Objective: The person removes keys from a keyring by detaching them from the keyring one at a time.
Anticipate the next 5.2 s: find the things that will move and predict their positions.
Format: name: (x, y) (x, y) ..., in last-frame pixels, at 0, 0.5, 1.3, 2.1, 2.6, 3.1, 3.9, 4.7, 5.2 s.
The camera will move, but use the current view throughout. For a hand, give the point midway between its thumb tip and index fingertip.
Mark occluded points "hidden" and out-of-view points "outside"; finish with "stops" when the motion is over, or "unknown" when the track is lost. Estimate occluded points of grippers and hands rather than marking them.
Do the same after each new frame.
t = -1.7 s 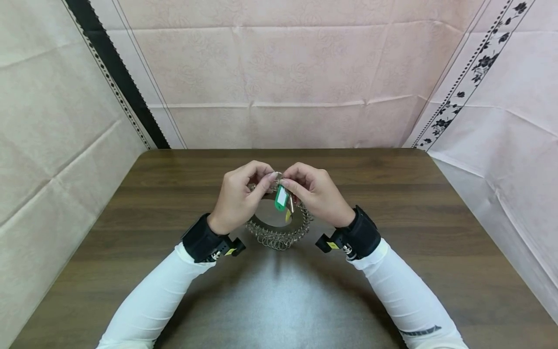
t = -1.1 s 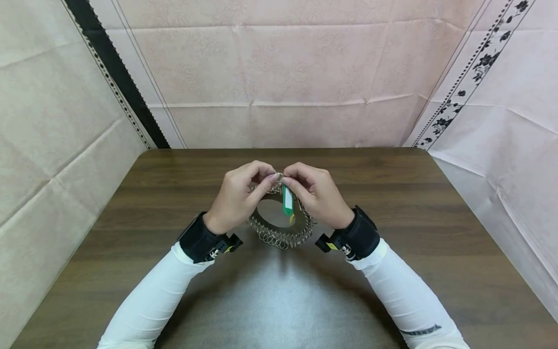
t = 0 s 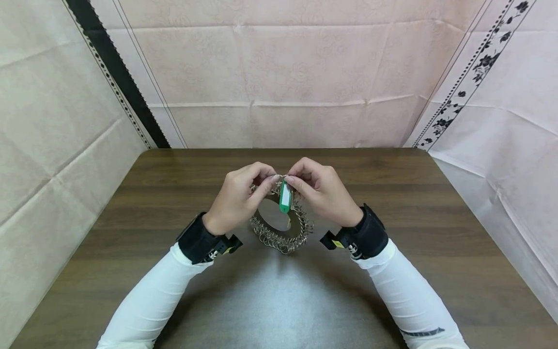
key with green tag: (285, 198) (286, 196) (289, 194) (311, 179) (317, 184) (320, 194) (324, 201) (324, 204) (323, 207)
left hand: (275, 180) (272, 176) stops
right hand: (285, 181) (287, 181) (290, 178) (310, 165) (313, 172) (315, 180) (319, 190) (318, 194) (308, 186)

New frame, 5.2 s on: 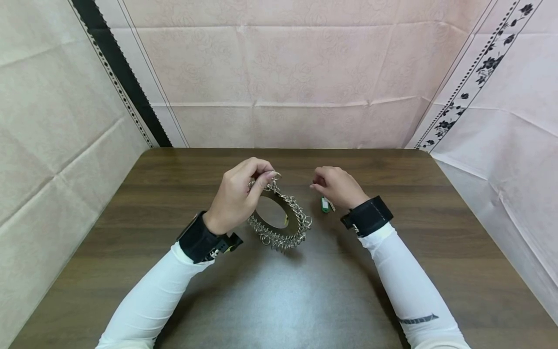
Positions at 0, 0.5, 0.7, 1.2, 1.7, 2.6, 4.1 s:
left hand: (272, 175) (271, 175) (270, 174) (267, 171) (264, 168) (264, 168) (261, 165)
right hand: (310, 187) (291, 196) (290, 199) (287, 205) (282, 210) (279, 216) (293, 203)

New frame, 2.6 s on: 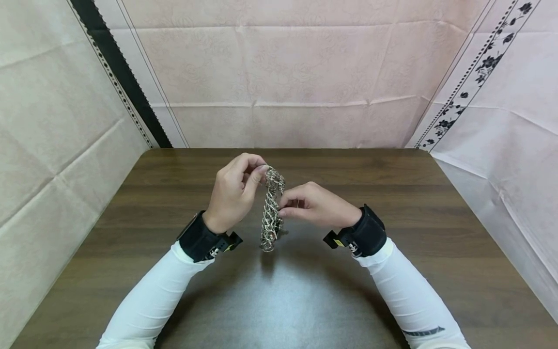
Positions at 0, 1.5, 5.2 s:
large metal keyring disc with small rings: (272, 210) (273, 209) (288, 227)
left hand: (264, 168) (260, 164) (286, 194)
right hand: (278, 215) (292, 203) (292, 189)

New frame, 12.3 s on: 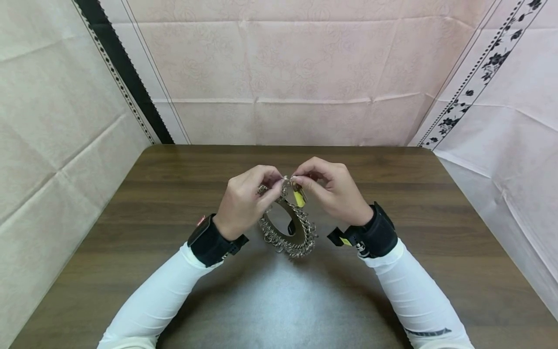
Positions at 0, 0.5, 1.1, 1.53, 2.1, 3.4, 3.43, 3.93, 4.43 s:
large metal keyring disc with small rings: (288, 222) (290, 225) (293, 230) (294, 233) (290, 228) (289, 222) stops
key with yellow tag: (299, 198) (305, 201) (311, 201) (309, 197) (297, 194) (289, 180) stops
left hand: (276, 179) (279, 182) (288, 187) (291, 191) (284, 183) (281, 177) stops

